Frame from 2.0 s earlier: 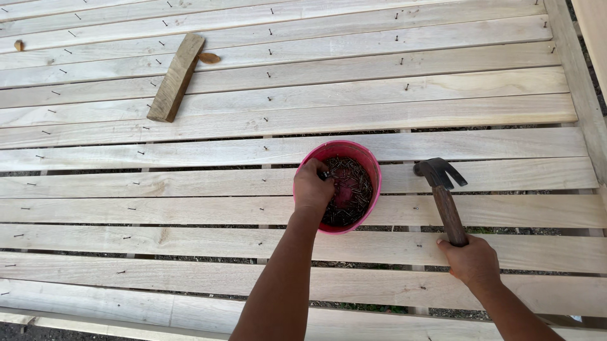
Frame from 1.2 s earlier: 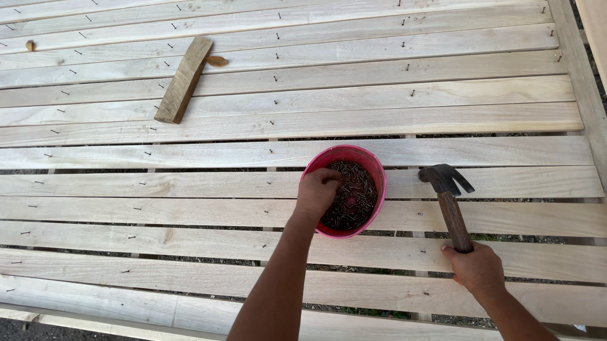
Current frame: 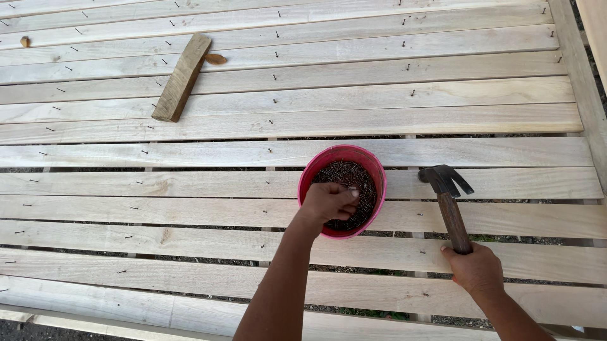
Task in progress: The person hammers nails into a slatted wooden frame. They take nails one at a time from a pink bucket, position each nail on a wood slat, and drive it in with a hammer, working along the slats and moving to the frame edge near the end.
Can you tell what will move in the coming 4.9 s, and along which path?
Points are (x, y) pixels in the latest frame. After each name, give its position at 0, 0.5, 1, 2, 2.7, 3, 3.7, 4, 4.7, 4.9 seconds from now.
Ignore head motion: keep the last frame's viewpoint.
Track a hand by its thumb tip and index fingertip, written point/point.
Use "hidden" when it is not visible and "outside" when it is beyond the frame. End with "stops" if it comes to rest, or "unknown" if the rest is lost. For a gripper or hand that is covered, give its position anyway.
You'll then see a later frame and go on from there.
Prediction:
pink bucket of nails: (342, 190) (342, 190) (342, 190) (342, 190) (342, 190) (343, 191) (357, 186) (347, 187) (343, 191) (343, 191)
left hand: (356, 192)/(354, 199) (348, 191)/(350, 187) (347, 189)/(342, 183) (274, 186)/(254, 176) (351, 199)/(351, 177) (309, 177)/(311, 166) (317, 173)/(322, 165) (310, 176)/(307, 155) (338, 196)/(344, 201) (334, 178)/(339, 172)

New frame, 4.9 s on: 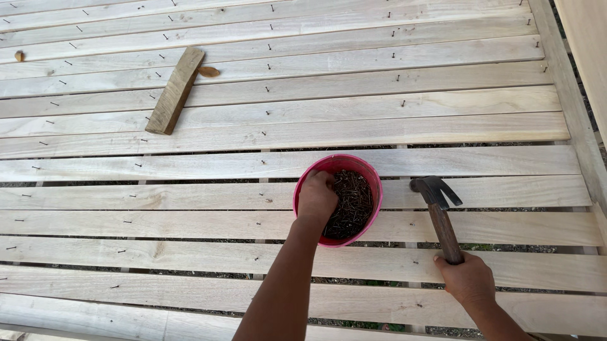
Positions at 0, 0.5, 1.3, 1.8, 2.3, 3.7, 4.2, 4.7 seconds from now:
pink bucket of nails: (338, 200) (338, 200) (337, 199) (317, 197) stops
small metal nail: hidden hidden hidden hidden (327, 192) (397, 191) (404, 190) (405, 192)
left hand: (329, 186)/(334, 180) (346, 203)/(356, 188) (358, 213)/(357, 195) (317, 186)/(315, 181) (323, 191)/(327, 185) (389, 189)/(391, 187) (394, 189)/(395, 187) (394, 197)/(395, 195)
right hand: (434, 257)/(442, 268) (435, 256)/(442, 269) (434, 257)/(442, 270) (433, 257)/(441, 271) (434, 256)/(442, 268) (435, 260)/(449, 274) (436, 270)/(448, 283) (435, 271)/(448, 283)

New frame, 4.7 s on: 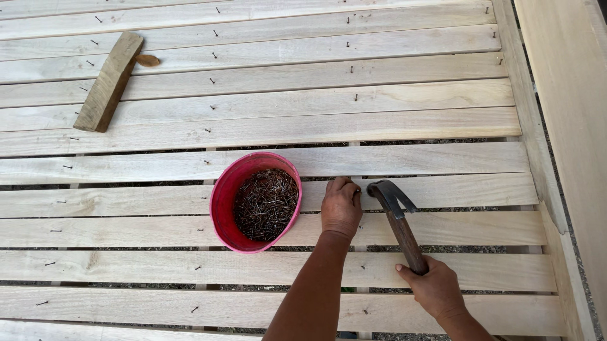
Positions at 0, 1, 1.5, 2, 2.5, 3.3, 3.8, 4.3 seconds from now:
claw hammer with wooden handle: (399, 222) (399, 224) (393, 212) (403, 209) (413, 214) (406, 196) stops
left hand: (357, 193)/(358, 190) (345, 199)/(348, 199) (347, 199)/(350, 197) (347, 199)/(351, 196) (348, 197)/(351, 196) (280, 190)/(282, 180) (287, 181)/(286, 181) (283, 188)/(287, 182)
right hand: (396, 266)/(408, 278) (389, 269)/(399, 281) (386, 263)/(397, 278) (388, 258)/(398, 273) (388, 256)/(396, 269) (399, 244)/(407, 257) (401, 244)/(408, 259) (401, 244)/(412, 260)

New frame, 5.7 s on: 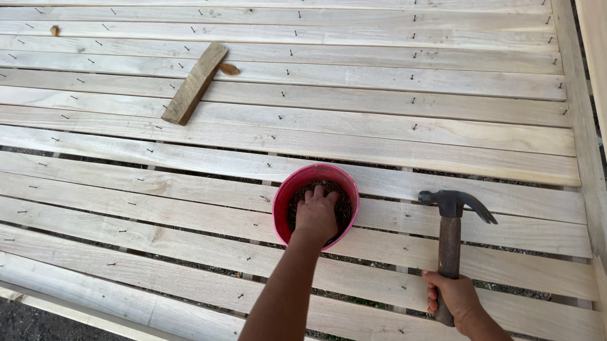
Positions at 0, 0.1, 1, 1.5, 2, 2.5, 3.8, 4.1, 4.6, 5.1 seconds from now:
claw hammer with wooden handle: (451, 232) (446, 232) (454, 236) (453, 247) (444, 225) (444, 226) (438, 233) (437, 232) (437, 235) (452, 244)
pink bucket of nails: (316, 207) (316, 207) (317, 210) (310, 163) (311, 167) (309, 159) stops
small metal nail: hidden hidden hidden hidden hidden (345, 143) (405, 186) stops
left hand: (328, 221)/(332, 201) (326, 217)/(332, 204) (323, 184)/(327, 182) (321, 144)/(324, 139) (328, 165)/(333, 150) (344, 155)/(347, 153) (399, 196)/(399, 195) (403, 199)/(404, 197) (402, 201)/(404, 199) (388, 200)/(391, 199)
right hand: (423, 271)/(430, 284) (421, 271)/(427, 284) (426, 276)/(432, 288) (422, 284)/(430, 297) (432, 265)/(445, 285) (433, 267)/(450, 287) (434, 275)/(448, 292) (429, 275)/(441, 292) (430, 279)/(442, 294) (433, 278)/(444, 295)

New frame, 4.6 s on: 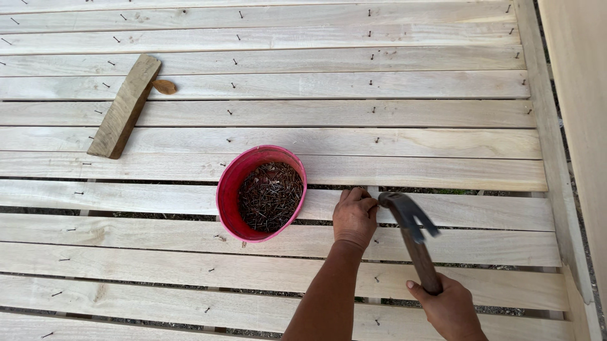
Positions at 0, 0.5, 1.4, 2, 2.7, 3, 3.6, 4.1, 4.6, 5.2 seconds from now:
claw hammer with wooden handle: (413, 237) (427, 245) (427, 241) (415, 223) (424, 204) (421, 217) (427, 213) (427, 213) (422, 214) (422, 214)
left hand: (374, 207)/(376, 205) (361, 207)/(363, 205) (360, 206)/(365, 202) (360, 206)/(365, 200) (359, 194)/(362, 189) (294, 175)/(294, 167) (286, 192)/(287, 189) (280, 194)/(276, 181) (284, 196)/(283, 191) (275, 192)/(276, 186)
right hand: (408, 283)/(421, 296) (411, 283)/(423, 298) (410, 275)/(425, 289) (417, 268)/(429, 278) (431, 255)/(441, 251) (412, 242)/(423, 239) stops

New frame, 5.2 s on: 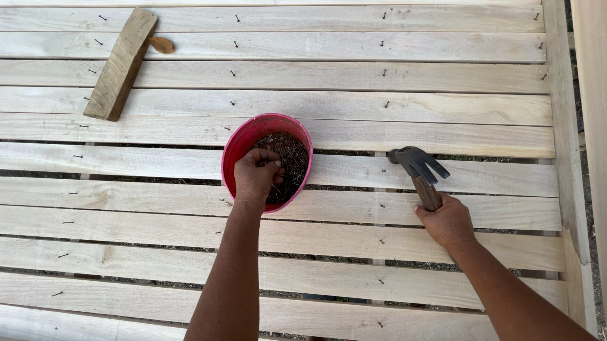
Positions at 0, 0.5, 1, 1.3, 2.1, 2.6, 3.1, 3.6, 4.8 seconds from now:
claw hammer with wooden handle: (423, 186) (422, 189) (417, 200) (424, 202) (418, 204) (418, 187) (415, 186) (431, 176) (418, 181)
small metal nail: (280, 164) (280, 140) (364, 134) (371, 148) (380, 150) (382, 149) stops
left hand: (278, 161)/(278, 156) (280, 141)/(280, 135) (363, 134)/(365, 132) (371, 149)/(371, 148) (377, 151)/(378, 150) (379, 152)/(380, 151) (380, 153)/(381, 151) (360, 156)/(365, 153) (361, 159)/(366, 152)
right hand: (414, 208)/(425, 206) (411, 212)/(422, 208) (406, 221)/(415, 226) (409, 221)/(420, 233) (403, 223)/(417, 236) (401, 205)/(415, 215) (400, 206)/(411, 216) (407, 193)/(422, 199) (399, 199)/(412, 204)

